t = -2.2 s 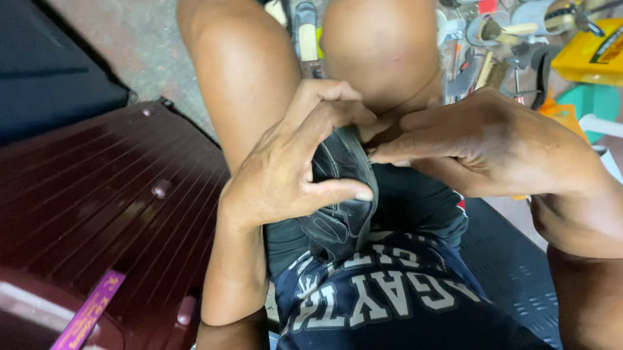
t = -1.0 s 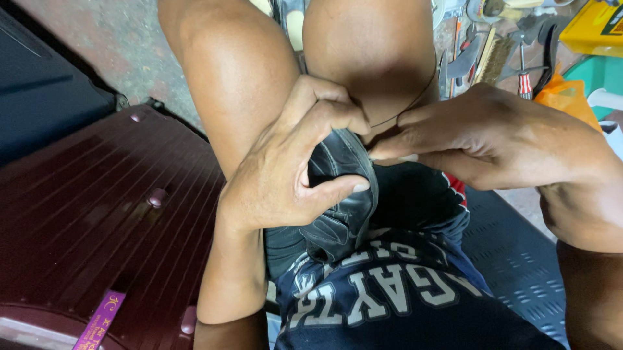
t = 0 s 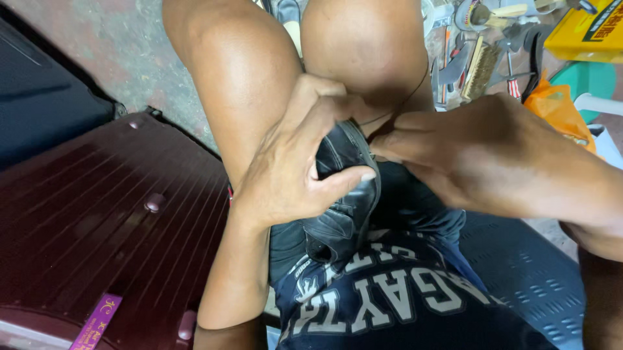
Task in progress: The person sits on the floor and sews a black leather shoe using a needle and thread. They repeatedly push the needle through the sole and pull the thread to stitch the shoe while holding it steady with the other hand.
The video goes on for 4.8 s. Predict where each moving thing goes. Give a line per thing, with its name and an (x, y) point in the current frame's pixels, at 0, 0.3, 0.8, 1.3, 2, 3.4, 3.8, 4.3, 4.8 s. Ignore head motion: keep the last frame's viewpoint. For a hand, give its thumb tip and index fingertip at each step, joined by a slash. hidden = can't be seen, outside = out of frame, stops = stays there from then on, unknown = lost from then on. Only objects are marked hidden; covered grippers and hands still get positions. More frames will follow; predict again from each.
black leather shoe with strap: (343, 185) (351, 162) (355, 161) (353, 160) (358, 159) (367, 158) (362, 157) (372, 154) (385, 129)
wooden-handled stitching awl: (380, 157) (411, 142) (438, 140) (434, 149) (425, 152) (449, 148) (441, 150) (456, 124) (469, 126)
left hand: (373, 171)/(359, 98) (326, 210)/(282, 144) (318, 258)/(313, 237) (278, 189)/(339, 153) (327, 206)/(348, 165) (364, 239)/(370, 180) (357, 231)/(362, 175) (296, 193)/(367, 165) (304, 255)/(257, 199)
right hand: (419, 163)/(382, 137) (435, 143)/(409, 128) (440, 145)/(418, 135) (453, 149)/(415, 142) (433, 145)/(420, 145) (425, 141)/(424, 137) (425, 142)/(420, 141) (352, 255)/(378, 205) (358, 200)/(395, 166)

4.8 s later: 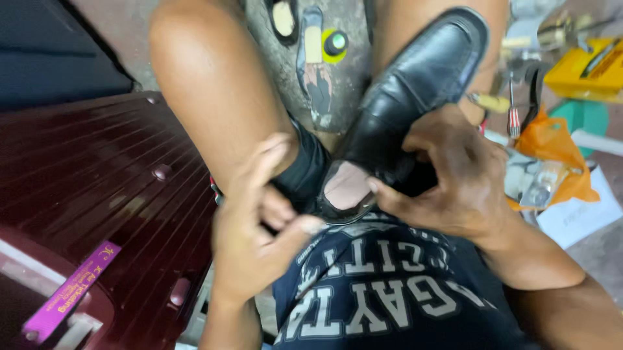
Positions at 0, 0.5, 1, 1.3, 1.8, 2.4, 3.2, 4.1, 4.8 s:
black leather shoe with strap: (409, 102) (415, 92) (414, 85) (409, 89) (410, 107) (395, 111) (380, 117) (381, 125) (359, 144)
wooden-handled stitching awl: (489, 102) (494, 94) (486, 96) (478, 107) (484, 120) (494, 113) (482, 115) (489, 106) (461, 128)
black sewing thread: hidden hidden hidden (239, 157) (260, 163) (350, 195) (471, 85) (457, 93) hidden
left hand: (317, 216)/(279, 154) (240, 162)/(232, 156) (298, 147)/(292, 138) (298, 171)/(281, 144) (305, 166)/(303, 154) (299, 219)/(301, 216) (337, 177)/(350, 183) (372, 173)/(374, 145) (347, 184)/(347, 152)
right hand: (373, 172)/(414, 138) (374, 146)/(422, 123) (363, 141)/(409, 123) (362, 145)/(409, 134) (361, 162)/(403, 140) (358, 171)/(396, 141) (362, 175)/(391, 153) (370, 189)/(386, 175) (450, 141)/(442, 124)

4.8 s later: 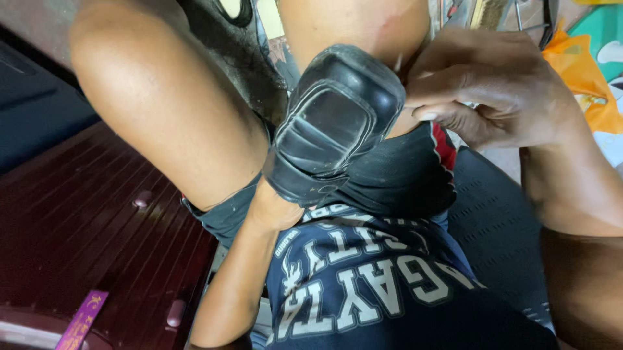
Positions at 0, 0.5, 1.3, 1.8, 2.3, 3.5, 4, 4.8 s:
black leather shoe with strap: (333, 126) (336, 120) (322, 121) (295, 134) (302, 130) stops
wooden-handled stitching awl: (433, 97) hidden hidden (400, 80) (435, 71) hidden hidden hidden
black sewing thread: hidden hidden (408, 43) (384, 49) (378, 67) (374, 50) (360, 69) (323, 99)
left hand: (323, 178)/(318, 141) (321, 175)/(320, 141) (308, 161)/(306, 136) (289, 191)/(296, 179) (264, 182)/(239, 169) (218, 146)/(193, 96) (199, 139)/(195, 106) (304, 150)/(255, 71)
right hand: (425, 114)/(408, 98) (449, 123)/(414, 99) (409, 110)/(400, 99) (381, 114)/(433, 70) (403, 107)/(460, 66) (487, 7)/outside outside (352, 102)/(356, 77)

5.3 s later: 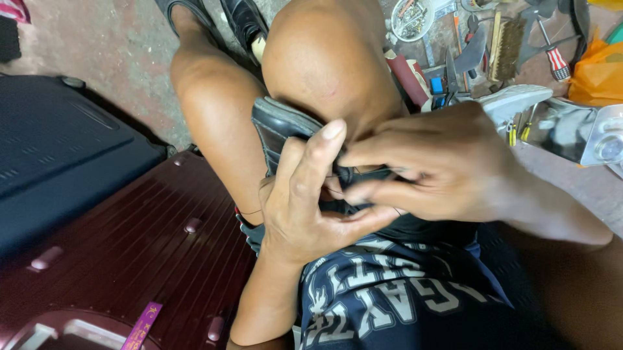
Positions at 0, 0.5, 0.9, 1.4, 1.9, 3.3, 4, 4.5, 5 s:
black leather shoe with strap: (297, 156) (297, 156) (297, 156) (297, 156) (287, 166) (275, 185) (286, 177) (279, 179) (280, 178)
wooden-handled stitching awl: hidden hidden hidden (512, 95) (374, 123) (338, 136) (382, 125) (308, 124) (315, 124)
black sewing thread: (394, 207) (371, 170) (360, 174) (365, 123) hidden (281, 238) (330, 117) (280, 229) (266, 230)
left hand: (403, 199)/(335, 120) (408, 217)/(323, 122) (409, 221)/(305, 116) (265, 225)/(198, 176) (265, 257)/(265, 286) (281, 240)/(277, 273) (273, 234)/(280, 225) (293, 225)/(291, 245) (263, 232)/(268, 245)
right hand: (370, 189)/(369, 161) (535, 33)/(545, 5) (509, 96)/(511, 56) (495, 126)/(458, 56) (336, 158)/(336, 97) (309, 170)/(302, 119) (345, 184)/(323, 86) (283, 177)/(290, 118) (295, 171)/(309, 123)

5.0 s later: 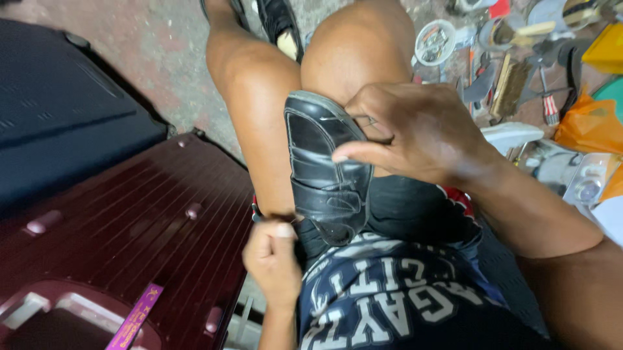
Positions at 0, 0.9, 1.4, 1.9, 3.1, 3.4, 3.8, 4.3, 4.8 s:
black leather shoe with strap: (328, 167) (340, 144) (329, 158) (339, 170) (356, 185) (355, 186) (363, 188) stops
wooden-handled stitching awl: (370, 121) (384, 81) (391, 79) (431, 69) (432, 196) (433, 198) (418, 195) (422, 194) (439, 176)
black sewing thread: (289, 219) (262, 169) hidden hidden (447, 106) stops
left hand: (285, 220)/(286, 234) (377, 139)/(311, 97) (347, 156)/(279, 107) (243, 211)/(237, 218) (379, 228)/(315, 112) (373, 228)/(318, 119) (364, 196)/(333, 122) (373, 195)/(345, 130) (372, 193)/(345, 129)
right hand: (341, 164)/(363, 119) (353, 87)/(366, 108) (364, 78)/(369, 95) (406, 78)/(406, 97) (404, 197)/(388, 179) (408, 205)/(382, 184) (420, 205)/(387, 186) (431, 206)/(403, 189) (418, 190)/(395, 185)

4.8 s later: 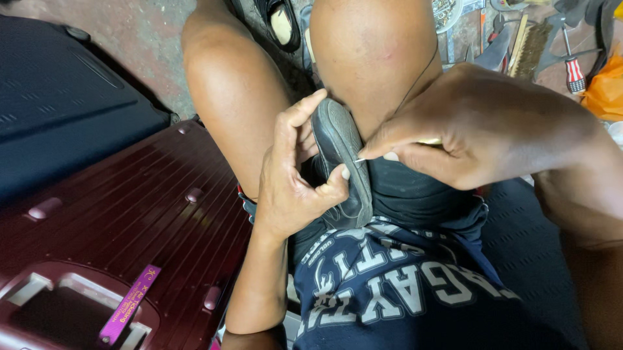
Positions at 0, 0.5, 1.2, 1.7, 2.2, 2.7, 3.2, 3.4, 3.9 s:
black leather shoe with strap: (343, 163) (342, 160) (336, 160) (337, 158) (346, 158) (362, 156) (360, 145) (355, 148) (352, 149)
wooden-handled stitching awl: (414, 144) (418, 129) (408, 144) (399, 143) (428, 136) (455, 131) (454, 130) (446, 131) (442, 125)
left hand: (349, 167)/(316, 99) (345, 166)/(318, 97) (333, 166)/(304, 99) (338, 168)/(294, 101) (312, 229)/(309, 215) (291, 214)/(329, 183) (276, 176)/(349, 136) (266, 176)/(348, 138) (265, 176)/(346, 139)
right hand: (392, 160)/(368, 156) (395, 153)/(373, 152) (379, 162)/(360, 153) (405, 153)/(365, 141) (427, 136)/(391, 137) (451, 131)/(409, 133) (447, 129)/(416, 123) (444, 131)/(406, 127) (443, 129)/(402, 122)

